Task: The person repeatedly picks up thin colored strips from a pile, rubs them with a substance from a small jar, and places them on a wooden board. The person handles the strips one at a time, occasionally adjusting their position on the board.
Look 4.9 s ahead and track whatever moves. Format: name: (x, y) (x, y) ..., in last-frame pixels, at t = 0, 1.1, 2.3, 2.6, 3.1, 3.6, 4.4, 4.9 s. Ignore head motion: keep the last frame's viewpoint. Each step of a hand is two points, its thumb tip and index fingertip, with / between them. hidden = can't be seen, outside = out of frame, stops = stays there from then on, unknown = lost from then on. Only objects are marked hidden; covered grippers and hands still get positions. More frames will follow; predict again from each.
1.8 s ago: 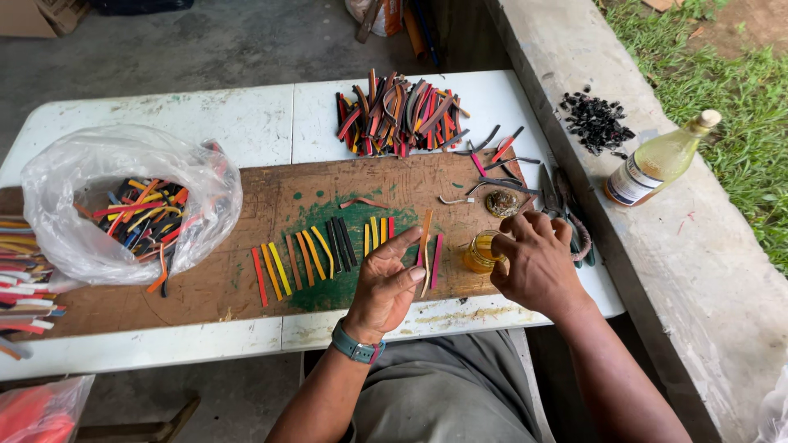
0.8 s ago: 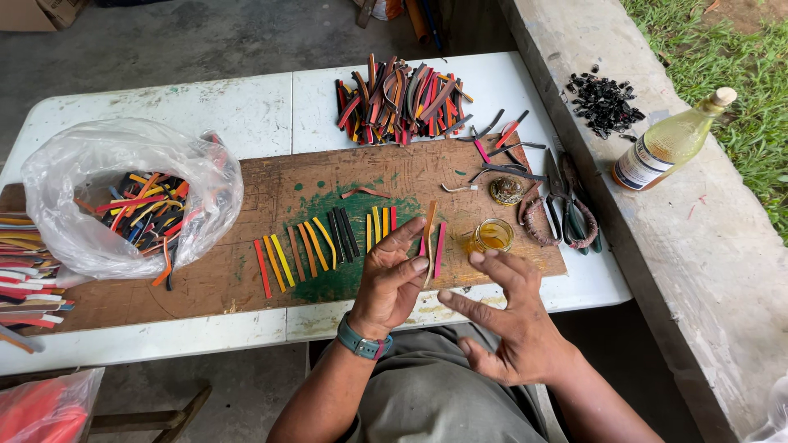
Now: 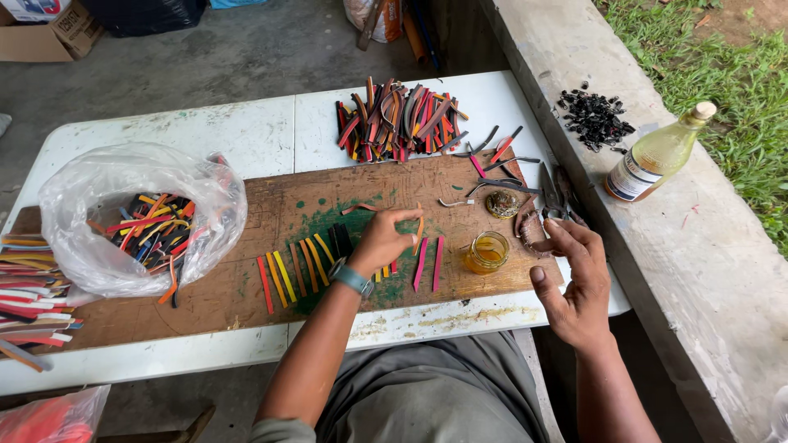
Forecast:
orange-tan thin strip: (420, 230) hidden (415, 214) stops
white and brown thin strip: (457, 203) (464, 193) (443, 254) (441, 242) (440, 242) (432, 248) (423, 271) (424, 273)
left hand: (414, 239)/(420, 212) (445, 197)/(447, 199) (444, 250)/(449, 218) (436, 248)/(433, 216) (425, 236)/(422, 223) (417, 237)/(417, 225) (417, 255)/(407, 236) (415, 256)/(404, 238)
right hand: (534, 268)/(550, 224) (487, 280)/(484, 250) (460, 260)/(487, 208) (466, 260)/(489, 209) (452, 267)/(478, 216) (444, 283)/(465, 230) (443, 299)/(437, 255) (436, 300)/(431, 255)

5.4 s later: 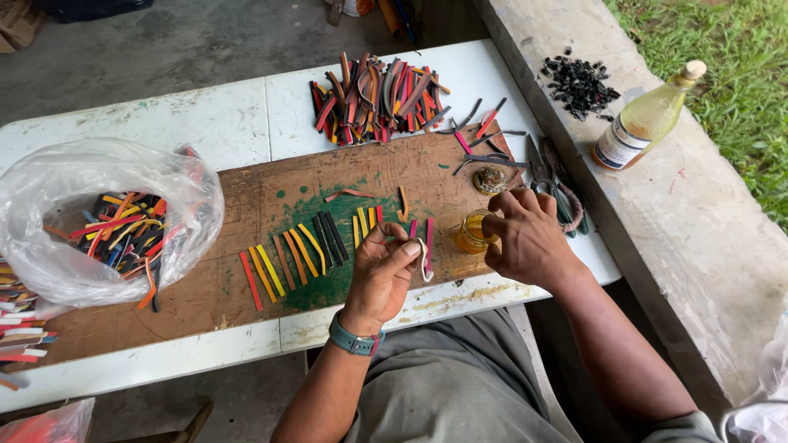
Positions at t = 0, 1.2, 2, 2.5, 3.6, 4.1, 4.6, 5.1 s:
left hand: (410, 248)/(402, 235) (411, 236)/(398, 228) (405, 256)/(404, 240) (414, 269)/(417, 234) (411, 277)/(407, 233) (415, 282)/(419, 233) (415, 283)/(421, 229) (411, 288)/(417, 223)
right hand: (491, 252)/(485, 232) (425, 275)/(455, 216) (469, 298)/(452, 253) (449, 310)/(433, 256) (471, 266)/(477, 225) (452, 318)/(432, 266) (456, 318)/(429, 268) (455, 331)/(433, 277)

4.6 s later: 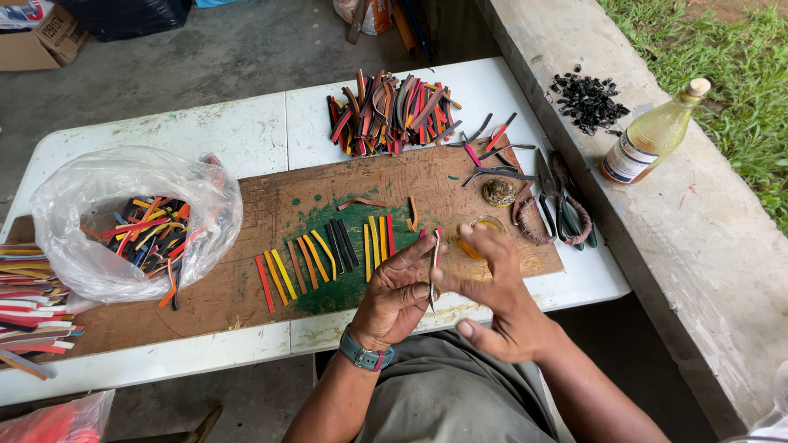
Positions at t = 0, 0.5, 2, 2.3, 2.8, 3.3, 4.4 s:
white and brown thin strip: (433, 268) (431, 264) (430, 262) (434, 266) (406, 249) (402, 190) (415, 187)
left hand: (425, 291)/(432, 239) (421, 296)/(428, 232) (423, 298)/(427, 229) (428, 303)/(431, 233) (410, 276)/(401, 218) (399, 207)/(409, 165) (402, 168)/(399, 148)
right hand: (464, 326)/(439, 276) (463, 338)/(442, 286) (457, 348)/(439, 300) (469, 351)/(448, 303) (489, 328)/(463, 291) (553, 265)/(554, 232) (544, 170)/(556, 128)

